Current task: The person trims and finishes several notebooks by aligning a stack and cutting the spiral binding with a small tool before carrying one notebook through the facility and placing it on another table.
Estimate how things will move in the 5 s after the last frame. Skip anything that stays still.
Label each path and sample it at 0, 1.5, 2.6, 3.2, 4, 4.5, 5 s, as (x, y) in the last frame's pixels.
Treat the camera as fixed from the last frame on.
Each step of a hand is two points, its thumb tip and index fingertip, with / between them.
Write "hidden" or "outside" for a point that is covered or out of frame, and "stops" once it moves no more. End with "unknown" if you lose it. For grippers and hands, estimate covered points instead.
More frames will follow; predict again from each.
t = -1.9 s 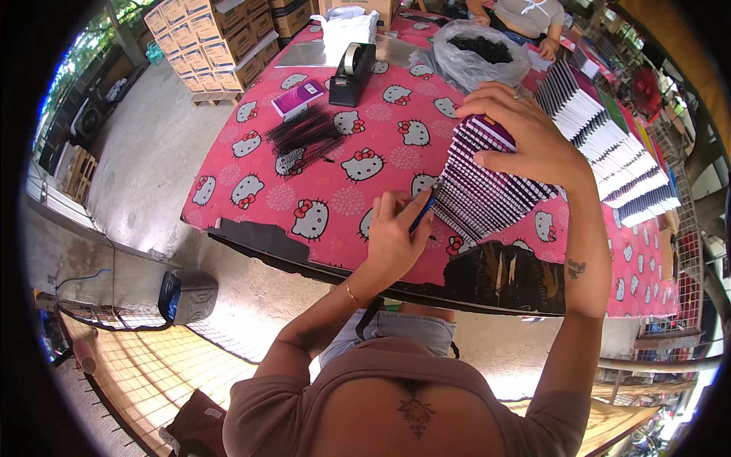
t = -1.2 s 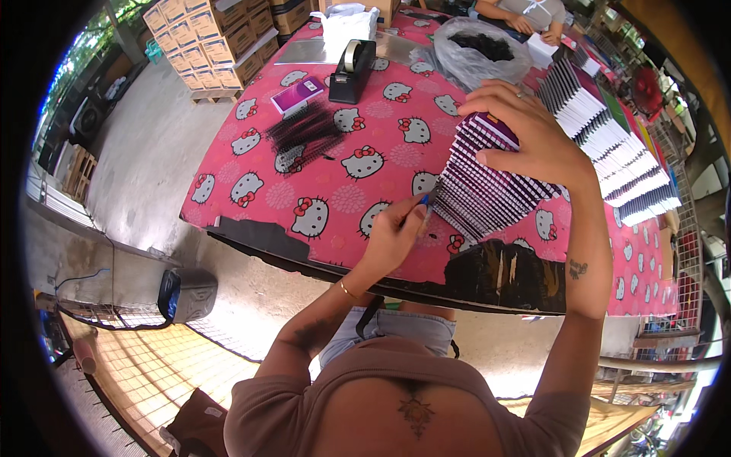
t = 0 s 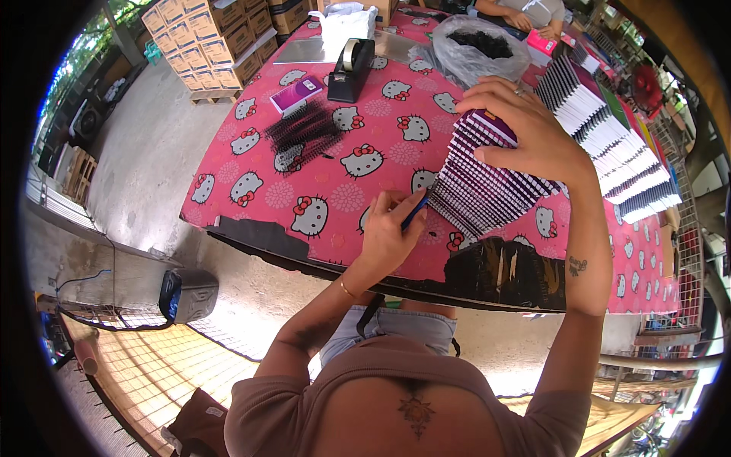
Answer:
blue-handled cutting pliers: (418, 207) (418, 209) (420, 216) (418, 220) (412, 218) stops
left hand: (421, 210)/(415, 192) (419, 211)/(411, 208) (411, 212)/(418, 215) (405, 212)/(414, 216) (408, 218)/(410, 226) (404, 211)/(408, 218) (401, 211)/(407, 219)

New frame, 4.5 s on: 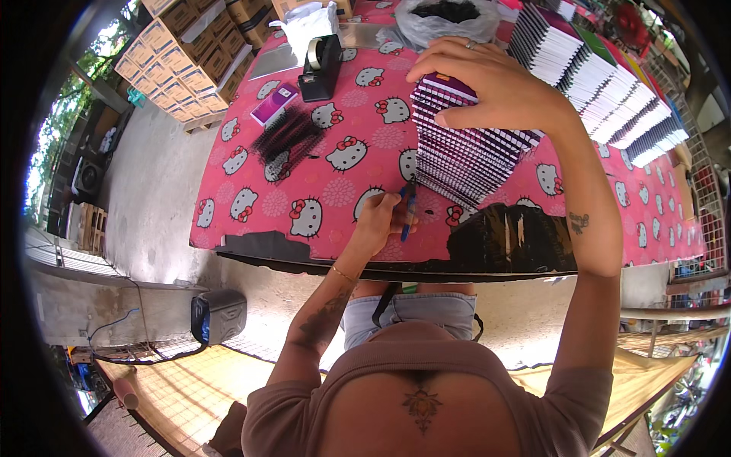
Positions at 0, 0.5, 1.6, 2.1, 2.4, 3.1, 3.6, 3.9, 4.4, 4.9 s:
blue-handled cutting pliers: (409, 202) (406, 204) (407, 201) (408, 192) (360, 183) stops
stack of purple spiral notebooks: (466, 144) (466, 145) (467, 143) (468, 131) (468, 131) (480, 123) (489, 126) (484, 124) stops
left hand: (396, 195)/(403, 201) (394, 195)/(402, 202) (395, 194)/(407, 202) (407, 201)/(398, 199) (362, 187)/(357, 169) (440, 138)/(451, 143) (424, 146)/(426, 153) (415, 138)/(430, 136) (396, 115)/(400, 113) (364, 190)/(356, 169)
right hand: (446, 116)/(420, 77) (446, 116)/(421, 77) (442, 115)/(417, 76) (459, 38)/(432, 16) (569, 64)/(543, 59) (496, 194)/(484, 191) (489, 198)/(495, 171) (473, 214)/(489, 185) (563, 153)/(564, 112) (556, 141)/(564, 103)

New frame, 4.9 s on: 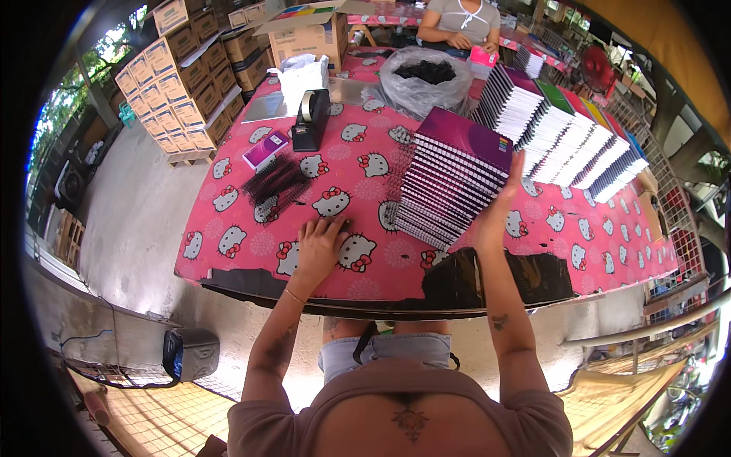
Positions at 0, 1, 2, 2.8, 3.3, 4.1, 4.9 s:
blue-handled cutting pliers: (342, 227) (419, 183) (425, 189) (420, 191) (420, 196) (422, 203) (415, 202)
left hand: (346, 236)/(340, 216) (416, 165)/(430, 172) (420, 178)/(432, 186) (414, 176)/(424, 186) (416, 184)/(425, 193) (418, 190)/(427, 200) (408, 189)/(419, 199)
right hand: (515, 186)/(524, 153) (403, 126)/(407, 121) (397, 120)/(401, 120) (405, 150)/(412, 132) (397, 138)/(409, 130) (396, 149)/(407, 133) (402, 169)/(408, 152)

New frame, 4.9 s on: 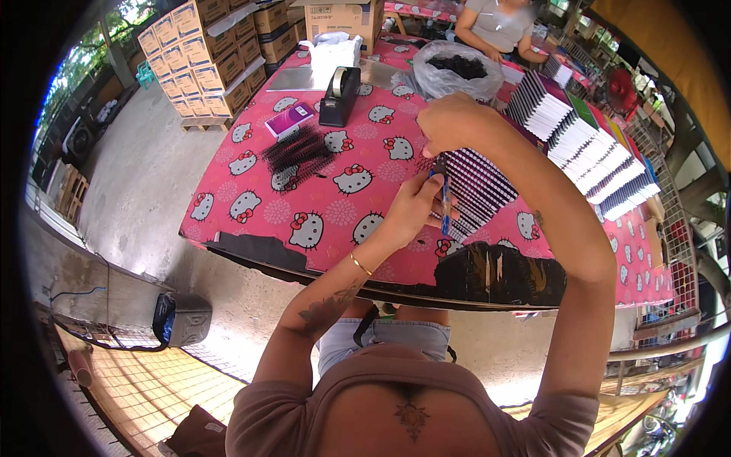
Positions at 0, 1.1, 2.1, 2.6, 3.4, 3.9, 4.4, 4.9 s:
blue-handled cutting pliers: (442, 187) (436, 191) (436, 196) (430, 195) (429, 205) (430, 207) (428, 212) (430, 215)
left hand: (438, 174)/(446, 185) (437, 178)/(442, 186) (439, 191)/(443, 199) (432, 182)/(437, 191) (430, 191)/(435, 202) (427, 192)/(433, 203) (428, 197)/(431, 209) (427, 202)/(431, 214)
right hand: (434, 154)/(441, 138) (435, 149)/(433, 142) (423, 151)/(425, 143) (425, 164)/(424, 150) (425, 167)/(424, 158) (421, 165)/(418, 157) (411, 168)/(414, 160) (418, 176)/(413, 165)

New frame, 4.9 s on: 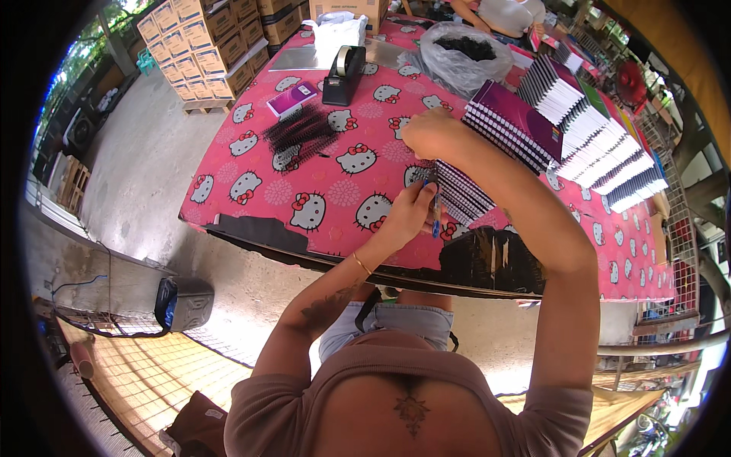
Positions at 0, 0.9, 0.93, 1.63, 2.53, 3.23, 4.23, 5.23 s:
blue-handled cutting pliers: (435, 198) (431, 196) (431, 199) (430, 202) (430, 205) (428, 208) (423, 208) (425, 217)
left hand: (432, 184)/(436, 196) (434, 189)/(436, 197) (434, 190)/(436, 199) (429, 191)/(432, 199) (429, 195)/(433, 203) (429, 197)/(432, 206) (425, 196)/(427, 204) (425, 202)/(429, 210)
right hand: (424, 157)/(419, 145) (428, 159)/(422, 150) (428, 159)/(422, 150) (417, 160)/(411, 156) (419, 164)/(415, 162) (414, 159)/(410, 158) (422, 172)/(415, 168) (414, 173)/(410, 170)

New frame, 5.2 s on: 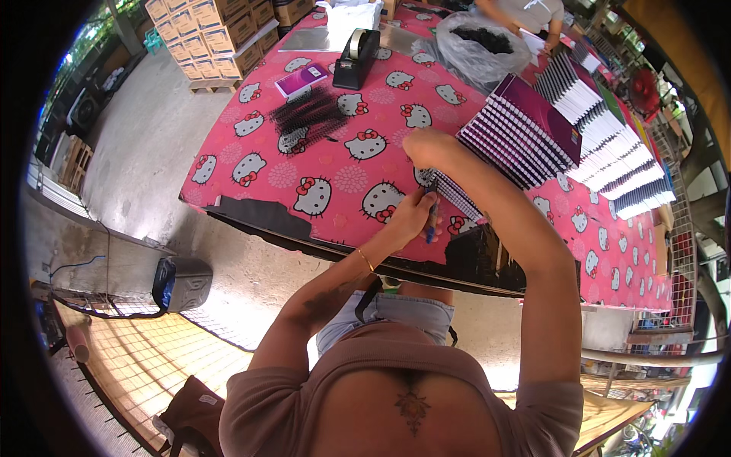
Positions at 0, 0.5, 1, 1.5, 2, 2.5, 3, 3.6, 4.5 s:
blue-handled cutting pliers: (432, 208) (433, 212) (433, 212) (435, 212) (414, 229) (313, 169) (341, 174) (332, 177) (471, 147)
bunch of black spiral offcuts: hidden hidden hidden hidden (391, 162) (391, 197) (593, 87) hidden hidden
left hand: (433, 192)/(436, 201) (430, 195)/(436, 208) (428, 193)/(434, 204) (428, 193)/(434, 207) (416, 210)/(417, 222) (325, 170)/(315, 163) (346, 181)/(334, 159) (340, 183)/(328, 160) (453, 137)/(464, 133)
right hand: (423, 162)/(419, 158) (420, 165)/(418, 163) (419, 168)/(414, 164) (420, 170)/(415, 168) (398, 167)/(391, 164) (386, 205)/(383, 197) (592, 79)/(589, 71) (524, 49)/(505, 54) (501, 123)/(487, 93)

